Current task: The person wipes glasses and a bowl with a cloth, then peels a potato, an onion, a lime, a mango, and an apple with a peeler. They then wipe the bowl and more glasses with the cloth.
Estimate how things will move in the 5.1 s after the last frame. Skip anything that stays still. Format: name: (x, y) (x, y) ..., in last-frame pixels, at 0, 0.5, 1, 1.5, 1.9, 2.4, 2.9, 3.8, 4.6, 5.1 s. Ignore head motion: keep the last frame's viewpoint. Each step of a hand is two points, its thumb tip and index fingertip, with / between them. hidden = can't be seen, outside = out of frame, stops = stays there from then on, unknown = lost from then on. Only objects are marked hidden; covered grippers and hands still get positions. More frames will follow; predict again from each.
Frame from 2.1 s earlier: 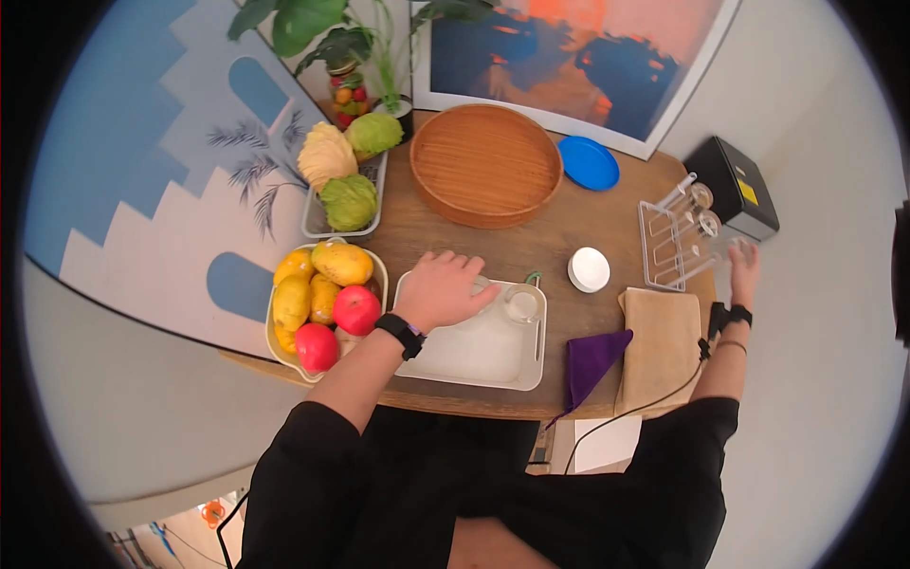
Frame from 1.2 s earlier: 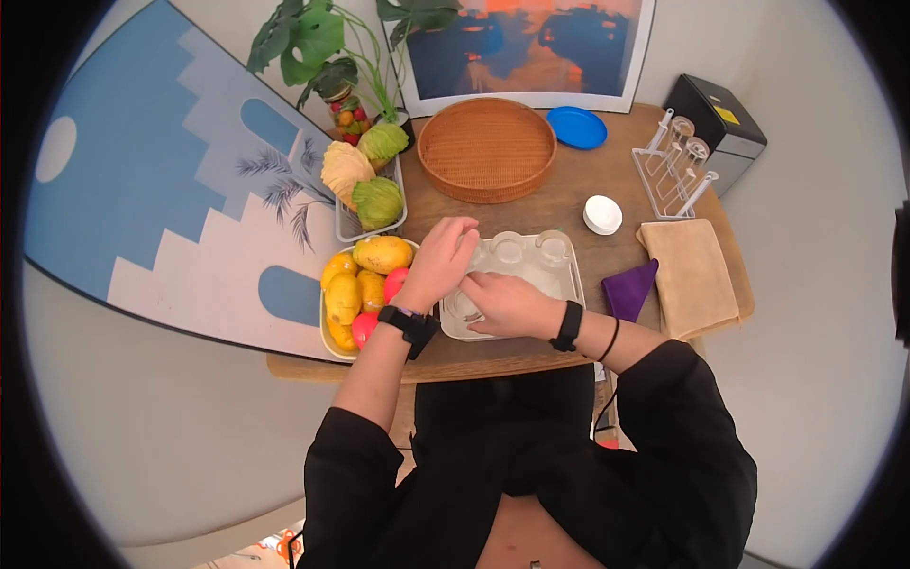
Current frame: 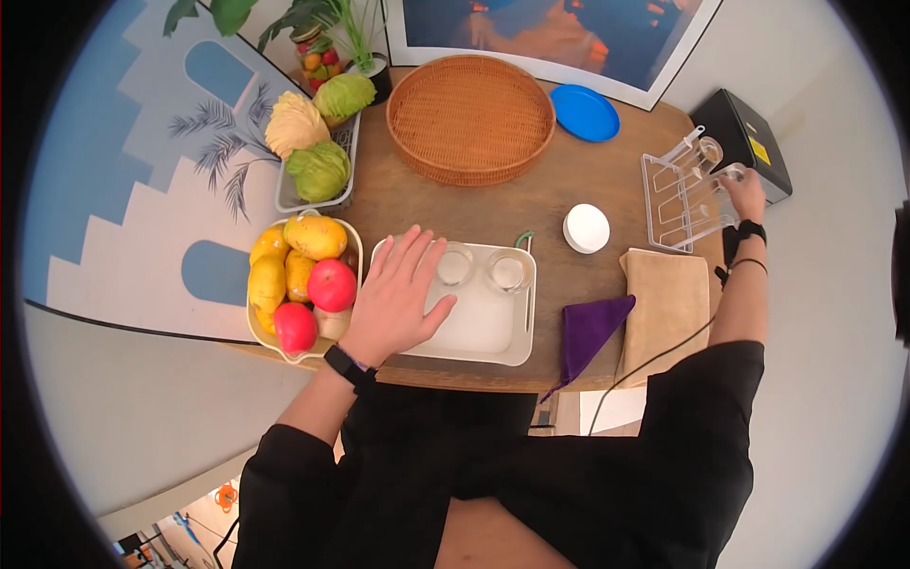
clear textured drinking glass: (722, 182) (555, 342) (451, 322) stops
amber-tinted drinking glass: (702, 155) (702, 155) (702, 155) (708, 154) (701, 153) (746, 161) (504, 350) (498, 334) stops
purple cloth: (590, 330) (590, 330) (590, 330) (590, 330) (590, 330) (590, 330) (590, 330) (589, 322) (514, 474) (526, 433)
left hand: (448, 297)/(438, 240) (437, 287)/(428, 243) (443, 295)/(439, 249) (451, 294)/(453, 249) (452, 295)/(453, 250) (448, 295)/(448, 252) (445, 301)/(444, 259) (449, 303)/(446, 263) (513, 454)/(535, 456) (513, 414)/(541, 412)
right hand: (722, 179)/(741, 172) (552, 375)/(552, 304) (452, 353)/(452, 303) (716, 159)/(727, 149) (699, 157)/(711, 144) (765, 180)/(781, 143) (495, 374)/(503, 323) (589, 332)/(606, 338) (587, 485)/(537, 434) (577, 432)/(535, 389)

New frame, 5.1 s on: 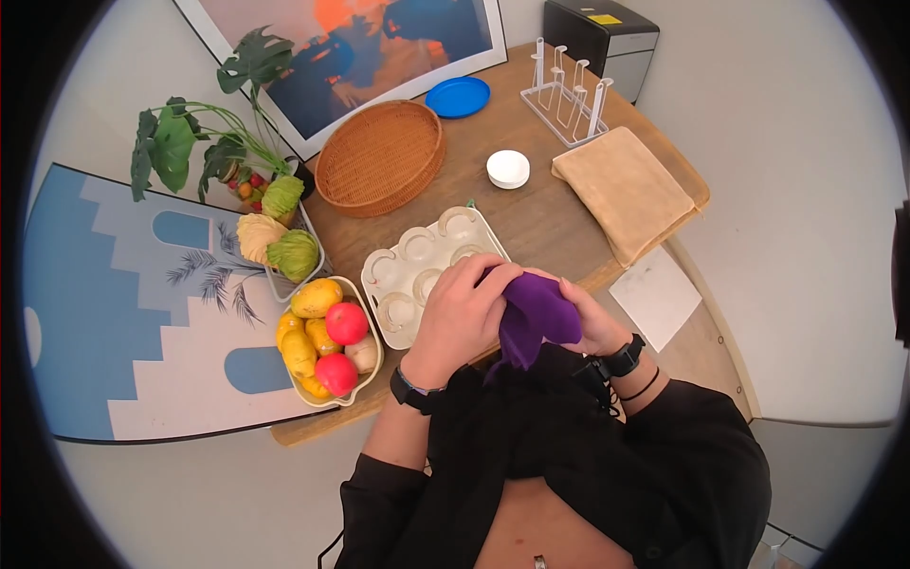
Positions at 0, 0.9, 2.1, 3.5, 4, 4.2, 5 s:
amber-tinted drinking glass: (468, 259) (468, 259) (468, 259) (489, 280) (495, 307) (493, 310) (507, 304)
purple cloth: (535, 316) (472, 267) (557, 257) (539, 260) (528, 275) (517, 281) (526, 294)
left hand: (501, 296)/(514, 274) (478, 285)/(456, 266) (557, 304)/(556, 284) (475, 310)/(450, 248) (449, 274)/(454, 282) (440, 268)/(449, 280) (492, 304)/(472, 276)
right hand: (560, 276)/(510, 272) (534, 287)/(541, 237) (557, 320)/(556, 259) (539, 285)/(533, 236) (512, 307)/(525, 257) (503, 330)/(503, 258) (518, 300)/(504, 293)

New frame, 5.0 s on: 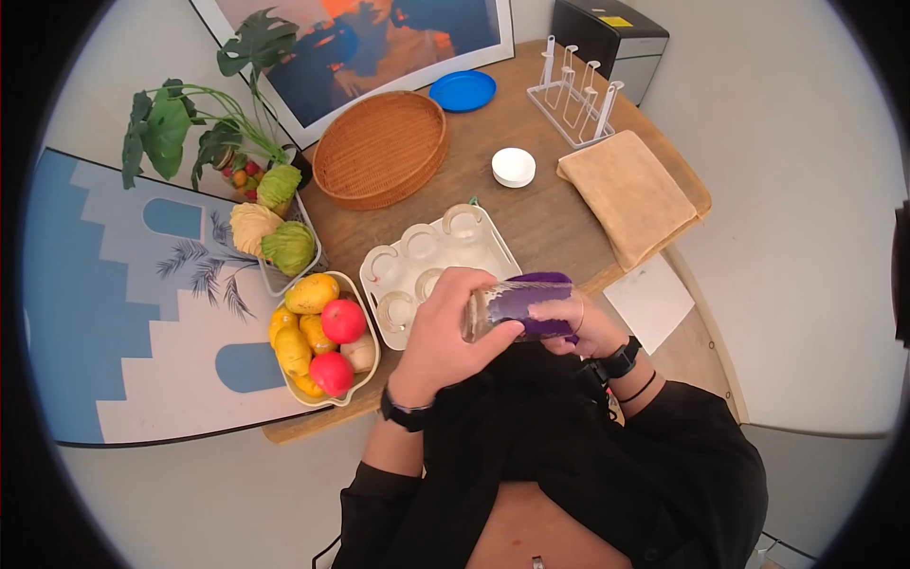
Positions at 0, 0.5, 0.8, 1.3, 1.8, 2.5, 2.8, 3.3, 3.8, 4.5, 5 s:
clear textured drinking glass: (429, 284) (429, 284) (429, 284) (429, 284) (429, 284) (429, 284) (429, 284) hidden hidden (441, 288) (474, 318)
amber-tinted drinking glass: (520, 312) (514, 302) (512, 298) (510, 301) (503, 311) (551, 231) (608, 42) (591, 27) (599, 36) (557, 60) (557, 60)
purple cloth: (539, 302) (535, 292) (539, 292) (535, 299) (527, 309) (574, 255) (590, 247) (609, 247) (618, 236) (568, 261) (515, 264)
left hand: (505, 311)/(484, 281) (497, 289)/(481, 264) (497, 300)/(480, 277) (502, 308)/(479, 260) (506, 320)/(480, 268) (519, 250)/(484, 195) (565, 67)/(559, 18) (584, 39)/(579, 14) (571, 61)/(567, 37) (457, 308)/(440, 267) (441, 368)/(421, 306)
right hand: (530, 306)/(513, 298) (523, 298)/(526, 266) (528, 298)/(520, 278) (529, 292)/(512, 289) (520, 302)/(501, 296) (560, 257)/(551, 244) (589, 248)/(579, 242) (611, 249)/(594, 243) (619, 241)/(605, 233) (570, 266)/(561, 253) (516, 306)/(509, 247)

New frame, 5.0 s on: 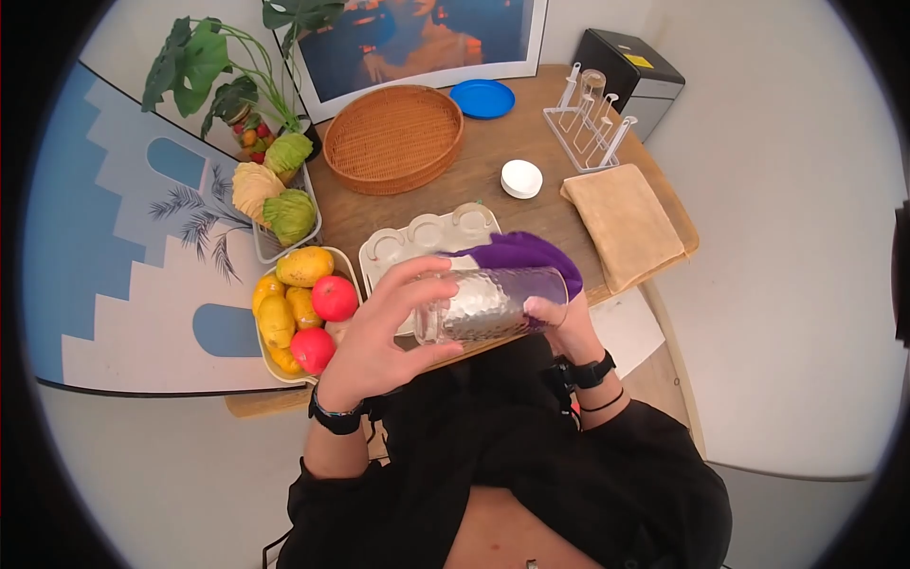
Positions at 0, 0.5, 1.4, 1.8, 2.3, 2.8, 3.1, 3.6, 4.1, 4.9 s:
clear textured drinking glass: (491, 304) (465, 306) (488, 307) (492, 308) (480, 298) (477, 303) (487, 308) (486, 309) (456, 262) (620, 91)
purple cloth: (529, 262) (534, 263) (512, 288) (513, 291) (510, 278) (519, 279) (511, 296) (510, 300) (573, 286) (638, 263)
left hand: (451, 349)/(445, 284) (431, 343)/(425, 279) (472, 305)/(450, 271) (484, 317)/(461, 265) (458, 286)/(443, 262) (467, 295)/(448, 260) (481, 324)/(467, 268) (479, 329)/(464, 273) (453, 259)/(431, 235) (624, 100)/(632, 70)
right hand: (527, 300)/(523, 246) (526, 318)/(507, 233) (498, 305)/(486, 289) (500, 295)/(489, 284) (494, 298)/(493, 276) (495, 299)/(509, 266) (501, 295)/(487, 285) (501, 303)/(484, 297) (554, 299)/(572, 271) (633, 266)/(631, 253)

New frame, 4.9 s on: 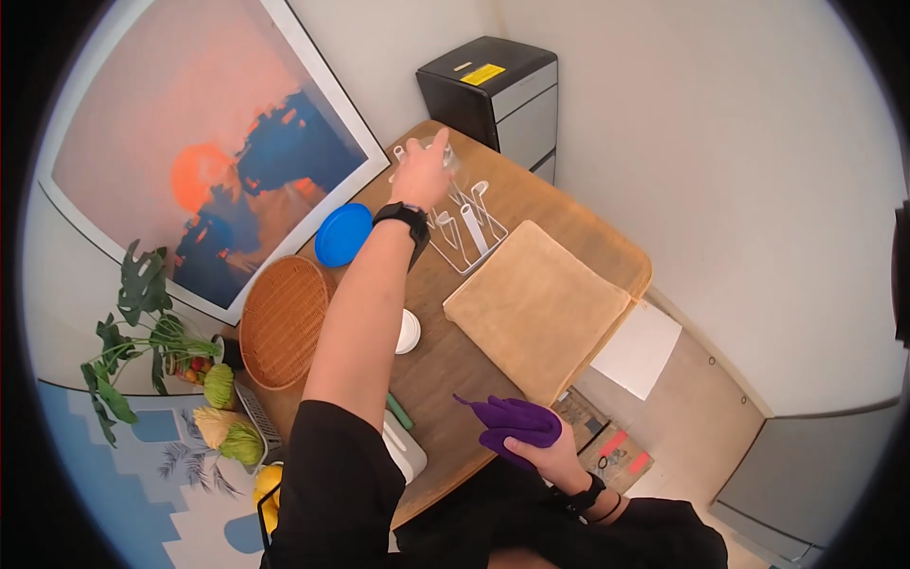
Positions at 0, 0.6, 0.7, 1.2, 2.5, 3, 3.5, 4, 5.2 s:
clear textured drinking glass: hidden hidden hidden (329, 502) (264, 513) (331, 547) (357, 540) (365, 531) (362, 524)
purple cloth: (518, 424) (500, 438) (489, 446) (393, 494) (361, 504) (370, 507) (350, 515) (359, 517) (360, 522)
left hand: (450, 176)/(440, 128) (398, 302)/(383, 255) (354, 395)/(337, 352) (345, 510)/(315, 494) (279, 550)/(241, 525) outside/(282, 533) outside/(321, 541) (353, 557)/(327, 527) (332, 541)/(321, 519)
right hand: (503, 442)/(511, 407) (489, 455)/(490, 420) (483, 464)/(476, 430) (395, 506)/(389, 483) (358, 510)/(348, 488) (384, 502)/(356, 501) (353, 539)/(341, 502) (360, 535)/(355, 511) (363, 532)/(350, 515)

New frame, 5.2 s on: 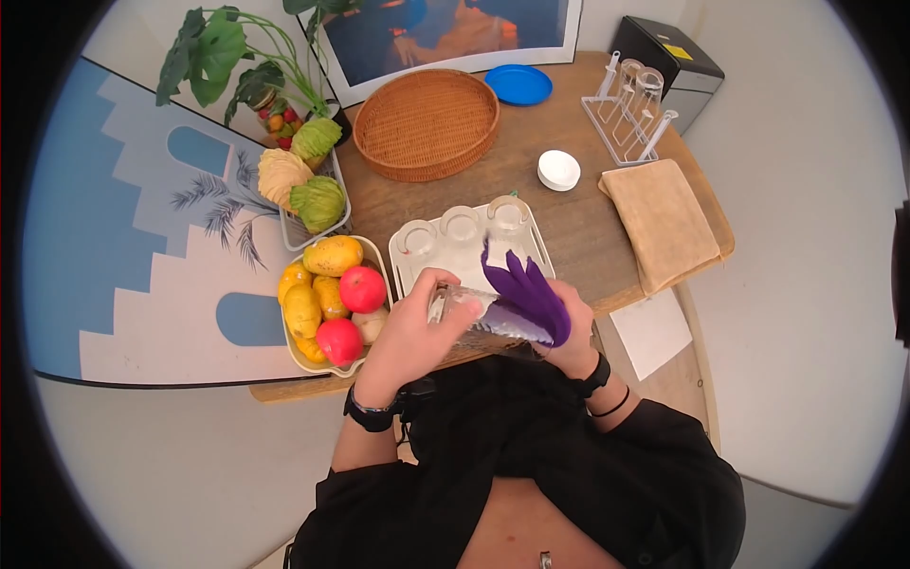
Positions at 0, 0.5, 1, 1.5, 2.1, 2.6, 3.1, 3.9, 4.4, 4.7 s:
clear textured drinking glass: (491, 319) (501, 314) (516, 308) (537, 197) (675, 105) (662, 114) (663, 126) stops
clear drinking glass: (508, 218) (508, 218) (508, 218) (508, 218) (508, 218) (508, 218) (508, 218) (508, 218) (513, 203) (513, 267)
purple cloth: (529, 297) (540, 291) (557, 278) (626, 244) (679, 272) (672, 270) (667, 277) (586, 269) (600, 268) (555, 262)
left hand: (480, 314)/(455, 289) (499, 321)/(468, 279) (513, 327)/(492, 269) (566, 190)/(544, 144) (693, 115)/(695, 84) (680, 118)/(669, 83) (683, 120)/(672, 86) (490, 257)/(484, 206) (508, 228)/(509, 164) (472, 303)/(477, 218)
right hand: (513, 317)/(530, 281) (522, 309)/(545, 267) (534, 299)/(557, 255) (606, 255)/(623, 229) (672, 276)/(675, 258) (667, 273)/(667, 256) (662, 282)/(662, 263) (606, 263)/(581, 258) (610, 265)/(596, 252) (560, 272)/(546, 242)

